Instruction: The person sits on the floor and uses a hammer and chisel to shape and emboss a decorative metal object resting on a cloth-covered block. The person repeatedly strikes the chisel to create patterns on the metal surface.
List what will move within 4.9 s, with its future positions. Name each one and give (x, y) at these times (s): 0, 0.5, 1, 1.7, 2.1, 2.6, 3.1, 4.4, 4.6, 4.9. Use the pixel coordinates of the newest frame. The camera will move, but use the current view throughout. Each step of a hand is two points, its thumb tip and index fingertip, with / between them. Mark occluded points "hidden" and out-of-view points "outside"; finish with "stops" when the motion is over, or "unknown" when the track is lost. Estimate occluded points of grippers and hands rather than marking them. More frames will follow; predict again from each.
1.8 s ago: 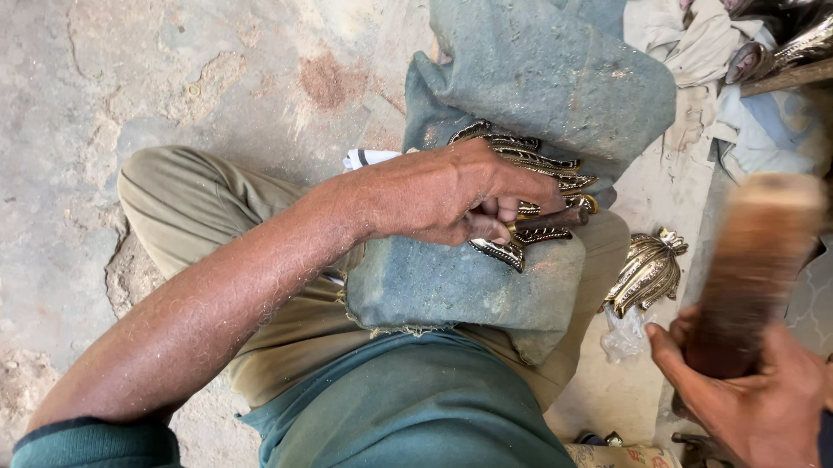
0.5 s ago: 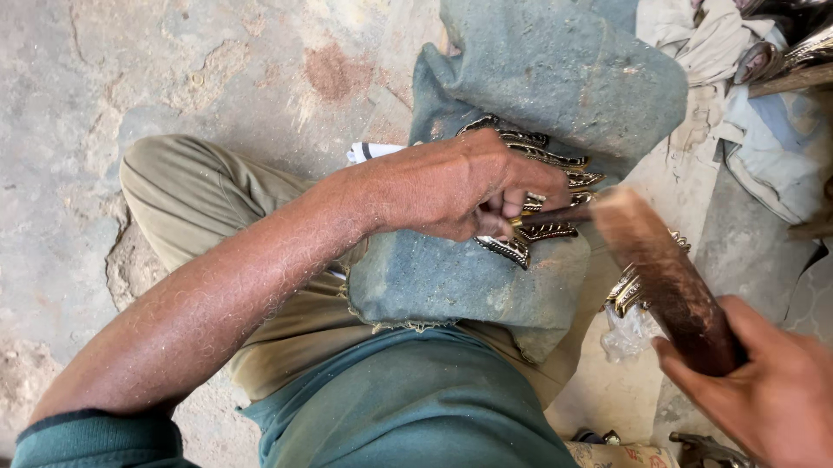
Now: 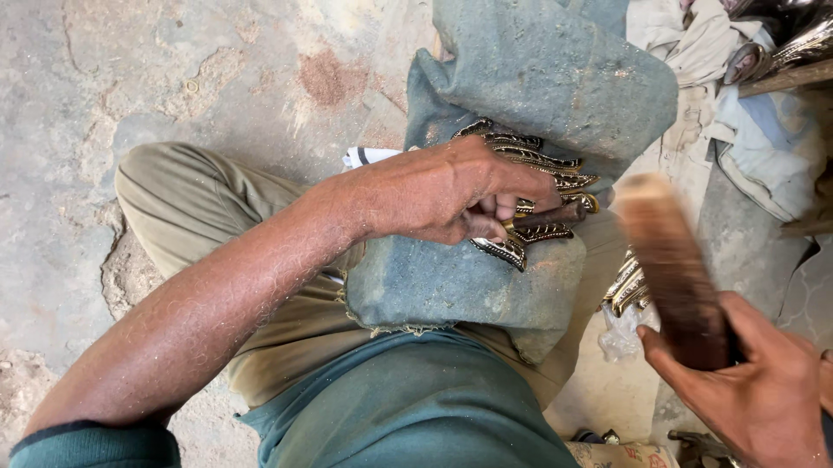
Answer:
wooden mallet stick: (674, 276) (749, 260) (783, 263) (804, 273) (716, 271) (704, 278) (774, 283) (728, 325) (730, 294) (684, 322)
small metal chisel: (544, 217) (545, 221) (546, 217) (542, 217) (531, 221) (534, 223) (527, 187) (526, 213) (522, 208) (436, 141)
left hand: (494, 234)/(557, 206) (502, 234)/(557, 208) (501, 238)/(555, 204) (493, 236)/(554, 203) (492, 235)/(549, 206) (492, 234)/(553, 204) (496, 217)/(540, 187) (488, 231)/(544, 197) (509, 221)/(558, 186) (442, 192)/(449, 155)
right hand: (658, 350)/(683, 320) (651, 332)/(681, 314) (673, 351)/(704, 327) (688, 343)/(718, 322) (683, 351)/(708, 328) (661, 348)/(697, 321) (648, 340)/(683, 321) (658, 316)/(687, 301) (649, 307)/(693, 290) (630, 304)/(657, 310)

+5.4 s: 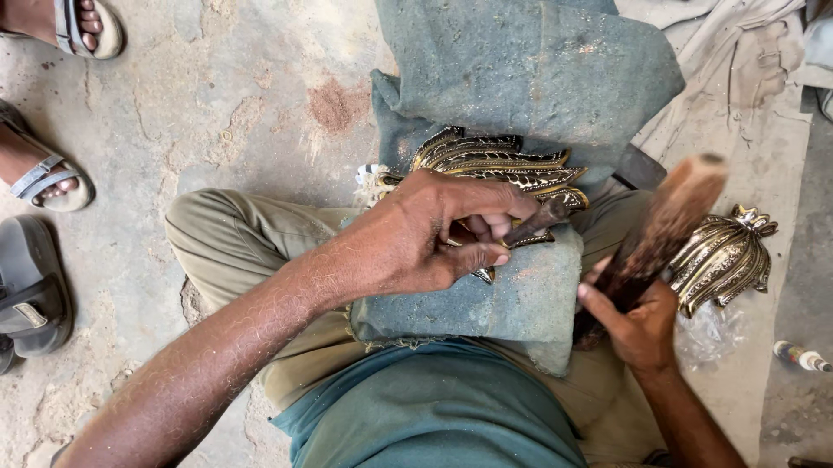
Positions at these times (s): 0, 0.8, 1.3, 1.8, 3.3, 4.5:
wooden mallet stick: (655, 243) (793, 268) (790, 320) (735, 279) (754, 262) (673, 271)
small metal chisel: (534, 222) (546, 240) (544, 240) (535, 234) stops
left hand: (504, 257)/(535, 210) (499, 258)/(564, 218) (491, 254)/(565, 216) (497, 243)/(568, 210) (485, 258)/(551, 220) (491, 253)/(558, 216)
right hand: (579, 286)/(589, 279) (698, 324)/(726, 289) (716, 310)/(757, 283) (699, 339)/(722, 307) (694, 328)/(718, 303) (697, 328)/(711, 296)

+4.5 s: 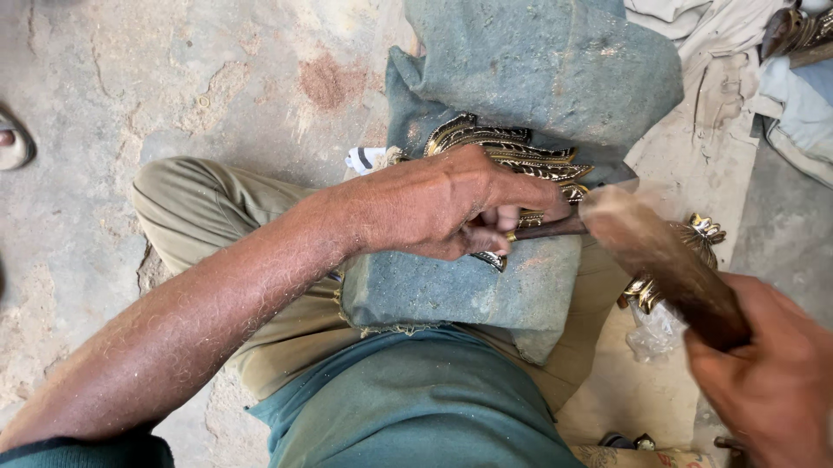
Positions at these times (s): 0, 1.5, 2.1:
wooden mallet stick: (666, 266) (708, 283) (696, 273)
small metal chisel: (547, 230) (564, 238) (601, 209)
left hand: (504, 242)/(574, 207) (516, 252)/(584, 224) (552, 235)/(611, 207)
right hand: (687, 320)/(701, 290) (620, 293)/(654, 282) (615, 280)/(647, 271)

